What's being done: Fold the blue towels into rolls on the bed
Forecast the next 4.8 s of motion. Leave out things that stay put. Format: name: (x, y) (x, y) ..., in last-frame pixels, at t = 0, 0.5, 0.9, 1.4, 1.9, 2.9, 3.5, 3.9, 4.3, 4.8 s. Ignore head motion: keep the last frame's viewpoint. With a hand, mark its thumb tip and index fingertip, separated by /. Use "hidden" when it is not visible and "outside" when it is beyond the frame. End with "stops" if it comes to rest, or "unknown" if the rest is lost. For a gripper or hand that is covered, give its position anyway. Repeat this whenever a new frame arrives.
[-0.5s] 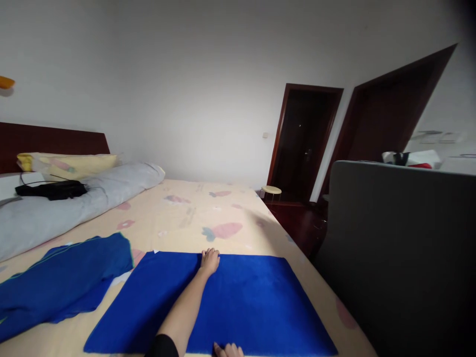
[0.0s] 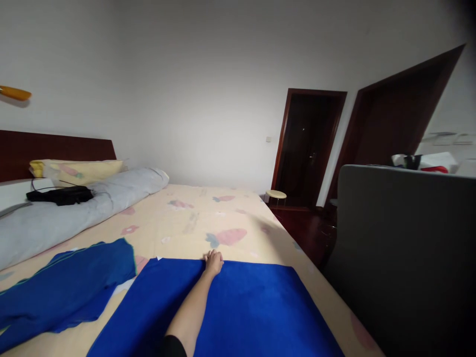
royal blue towel: (217, 305) (213, 291) (214, 268) (209, 284) (205, 279) (206, 263) (209, 262) (210, 256) (213, 224) (213, 288)
left hand: (225, 261)/(222, 259) (211, 222)/(210, 225) (171, 208)/(174, 205) (155, 220)/(155, 223) (155, 215)/(151, 229) (159, 208)/(155, 219) (164, 213)/(160, 216) (174, 210)/(170, 212) (178, 202)/(176, 204) (162, 332)/(164, 330)

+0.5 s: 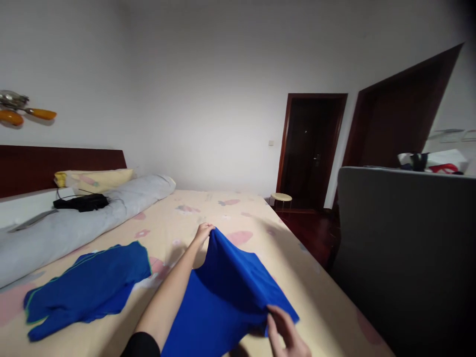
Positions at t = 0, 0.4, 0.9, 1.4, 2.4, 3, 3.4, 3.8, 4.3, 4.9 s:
royal blue towel: (223, 288) (224, 261) (220, 273) (216, 268) (217, 257) (219, 257) (219, 253) (221, 225) (223, 285) (222, 300)
left hand: (218, 224)/(217, 227) (185, 211)/(186, 208) (173, 221)/(172, 223) (172, 216)/(168, 229) (175, 210)/(171, 221) (179, 215)/(174, 218) (186, 212)/(183, 214) (189, 206)/(187, 207) (178, 324)/(180, 322) (183, 332)/(193, 329)

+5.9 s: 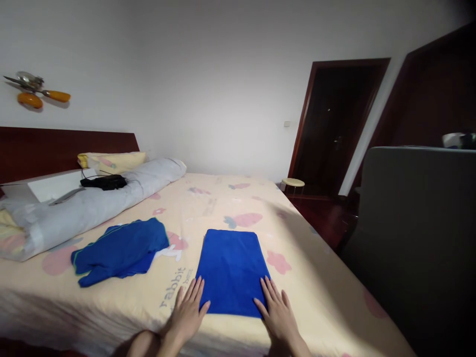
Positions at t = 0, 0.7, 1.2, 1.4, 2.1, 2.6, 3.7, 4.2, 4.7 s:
left hand: (207, 302)/(204, 281) (219, 311)/(216, 285) (223, 272)/(230, 256) (227, 265)/(227, 253) (227, 249)/(230, 239) (216, 239)/(211, 231) (196, 311)/(208, 299) (187, 308)/(200, 307) (189, 302)/(194, 300)
right hand: (255, 299)/(261, 279) (248, 307)/(250, 284) (243, 270)/(233, 257) (239, 265)/(238, 254) (231, 248)/(229, 240) (248, 242)/(253, 235) unknown

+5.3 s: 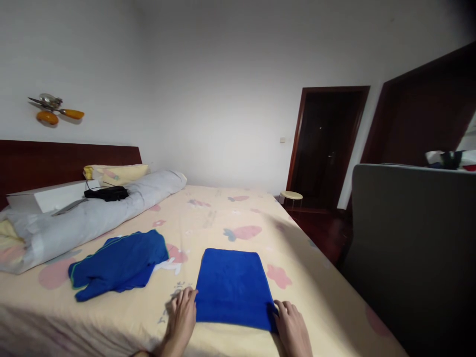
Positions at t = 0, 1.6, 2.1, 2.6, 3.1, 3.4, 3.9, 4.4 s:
royal blue towel: (234, 289) (232, 289) (233, 286) (231, 288) (231, 294) (230, 293) (230, 293) (227, 297)
left hand: (188, 305)/(199, 293) (190, 296)/(196, 290) (225, 323)/(233, 297) (191, 315)/(208, 298) unknown
right hand: (277, 316)/(272, 305) (272, 299)/(266, 294) (234, 327)/(229, 300) (272, 320)/(259, 301) (272, 301)/(265, 293) (257, 300)/(254, 288) (270, 316)/(258, 296) (268, 297)/(260, 287)

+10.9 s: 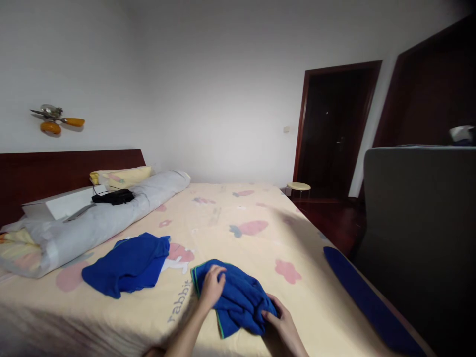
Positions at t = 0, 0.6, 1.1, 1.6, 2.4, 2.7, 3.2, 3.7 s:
blue towel with green trim: (236, 297) (245, 294) (250, 290) (244, 299) (248, 303) (245, 301) (249, 301) (247, 295)
left hand: (230, 282)/(234, 278) (223, 283)/(221, 285) (241, 298)/(233, 299) (187, 274)/(176, 282) (226, 266)/(225, 265) unknown
right hand: (263, 310)/(258, 295) (260, 283)/(256, 278) (238, 292)/(237, 305) (311, 288)/(307, 295) (266, 262)/(265, 264) (258, 258)/(261, 261) (303, 255)/(297, 252) (306, 260)/(303, 255)

